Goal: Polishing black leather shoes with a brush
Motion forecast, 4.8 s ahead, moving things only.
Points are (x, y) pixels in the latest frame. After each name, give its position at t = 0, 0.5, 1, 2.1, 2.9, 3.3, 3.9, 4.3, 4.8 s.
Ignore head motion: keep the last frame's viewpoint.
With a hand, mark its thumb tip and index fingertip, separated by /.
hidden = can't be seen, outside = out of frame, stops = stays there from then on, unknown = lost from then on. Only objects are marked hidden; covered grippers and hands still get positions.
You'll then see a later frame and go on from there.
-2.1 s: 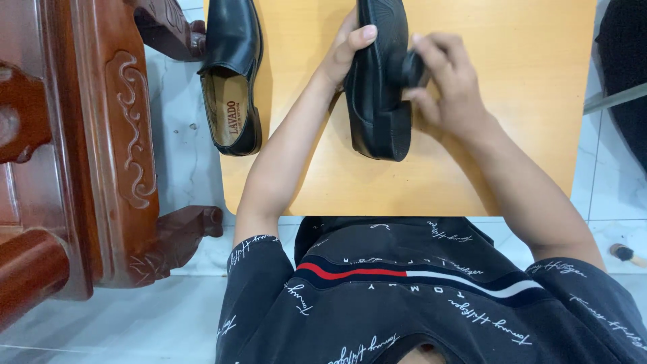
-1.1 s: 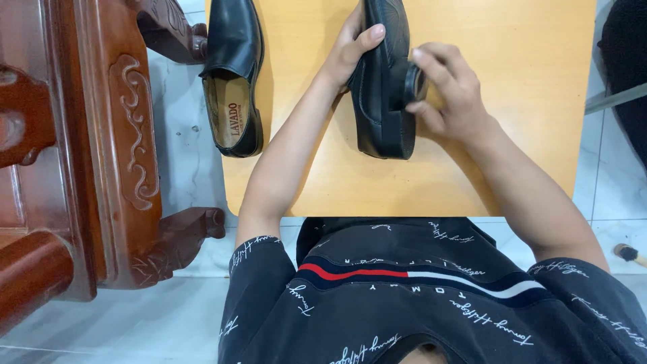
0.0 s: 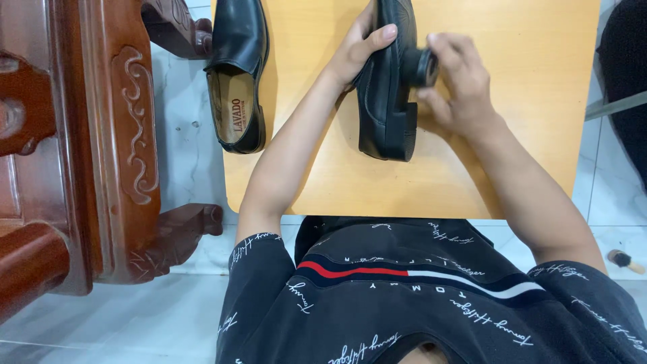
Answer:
black oval shoe brush: (420, 68) (422, 62) (422, 62) (416, 74) (409, 86) (422, 62) (422, 60) (413, 79) (426, 51)
left hand: (391, 34)/(402, 2) (390, 34)/(401, 1) (394, 36)/(403, 0) (388, 36)/(398, 5) (380, 39)/(400, 12) (384, 45)/(403, 8) (385, 48)/(405, 12) (387, 47)/(407, 16) (388, 49)/(404, 9)
right hand: (414, 83)/(430, 37) (411, 80)/(432, 30) (419, 81)/(432, 33) (406, 93)/(421, 44) (404, 104)/(413, 56) (412, 79)/(443, 29) (417, 78)/(435, 32) (402, 102)/(422, 53) (420, 69)/(437, 24)

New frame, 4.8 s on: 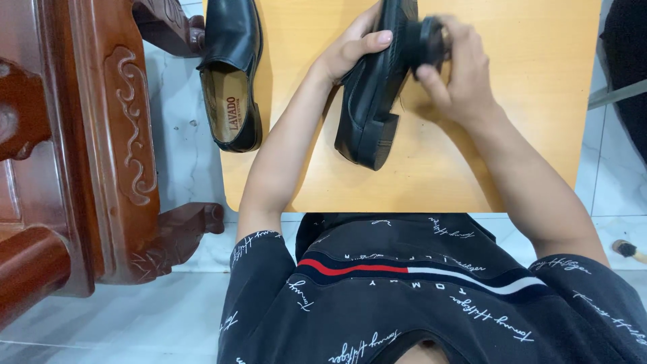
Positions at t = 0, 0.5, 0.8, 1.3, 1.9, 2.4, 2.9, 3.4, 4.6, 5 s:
black oval shoe brush: (424, 44) (425, 42) (420, 49) (426, 40) (414, 74) (405, 91) (428, 37) (407, 77) (420, 52) (419, 50)
right hand: (418, 63)/(435, 16) (421, 59)/(437, 12) (414, 69)/(430, 22) (425, 62)/(441, 12) (406, 102)/(422, 44) (397, 118)/(407, 66) (421, 57)/(444, 7) (401, 102)/(409, 50) (414, 70)/(432, 24) (415, 68)/(431, 22)

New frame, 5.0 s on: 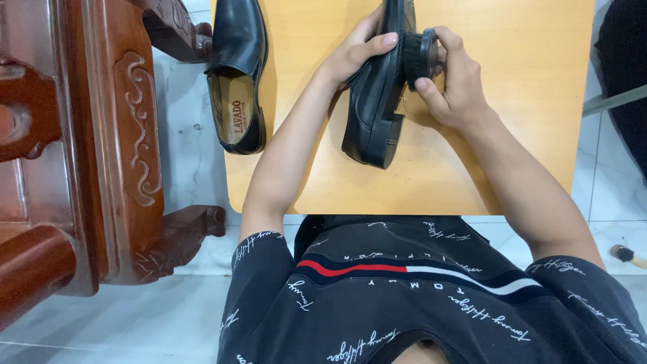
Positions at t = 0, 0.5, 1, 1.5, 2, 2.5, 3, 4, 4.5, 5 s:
black oval shoe brush: (421, 56) (423, 55) (420, 66) (412, 87) (417, 75) (403, 99) (417, 69) (422, 61) (418, 71) (429, 52)
left hand: (391, 44)/(404, 8) (387, 45)/(402, 6) (388, 42)/(401, 5) (388, 44)/(401, 7) (388, 42)/(401, 5) (388, 41)/(402, 5) (384, 42)/(399, 3) (386, 43)/(399, 4) (386, 43)/(400, 4) (378, 42)/outside
right hand: (417, 73)/(432, 29) (421, 70)/(432, 27) (413, 88)/(431, 36) (401, 109)/(417, 57) (406, 98)/(426, 43) (394, 120)/(404, 67) (412, 90)/(425, 39) (414, 81)/(431, 32) (408, 89)/(412, 47) (427, 72)/(444, 13)

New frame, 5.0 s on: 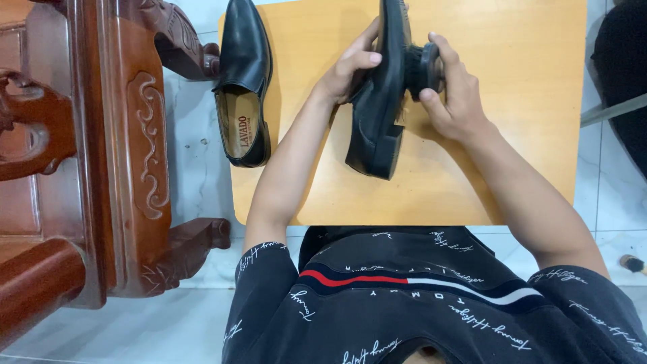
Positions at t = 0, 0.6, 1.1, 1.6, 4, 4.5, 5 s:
black oval shoe brush: (423, 70) (402, 96) (368, 143) (372, 123) (468, 89) stops
left hand: (375, 61)/(398, 14) (387, 73)/(397, 16) (392, 75)/(399, 20) (390, 73)/(399, 17) (376, 66)/(378, 17) stops
right hand: (421, 88)/(435, 34) (398, 115)/(381, 81) (348, 169)/(350, 133) (355, 138)/(354, 107) unknown

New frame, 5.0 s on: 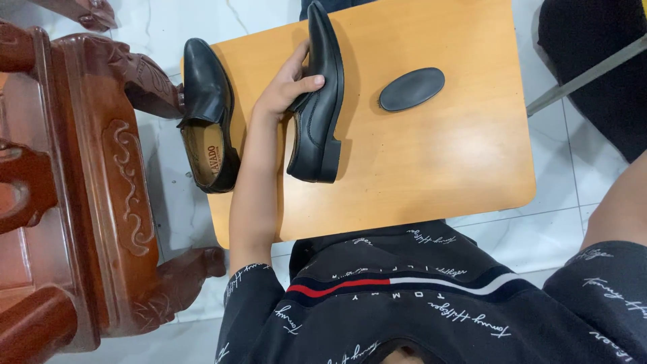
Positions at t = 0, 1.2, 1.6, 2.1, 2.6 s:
black oval shoe brush: (411, 89) (379, 78) (375, 77) (375, 95) (376, 89)
left hand: (322, 83)/(319, 38) (321, 81)/(318, 33) (340, 83)/(333, 36) stops
right hand: (530, 99)/(551, 36) (366, 89)/(369, 50) (372, 88)/(367, 53) (371, 107)/(364, 56) (376, 103)/(372, 43)

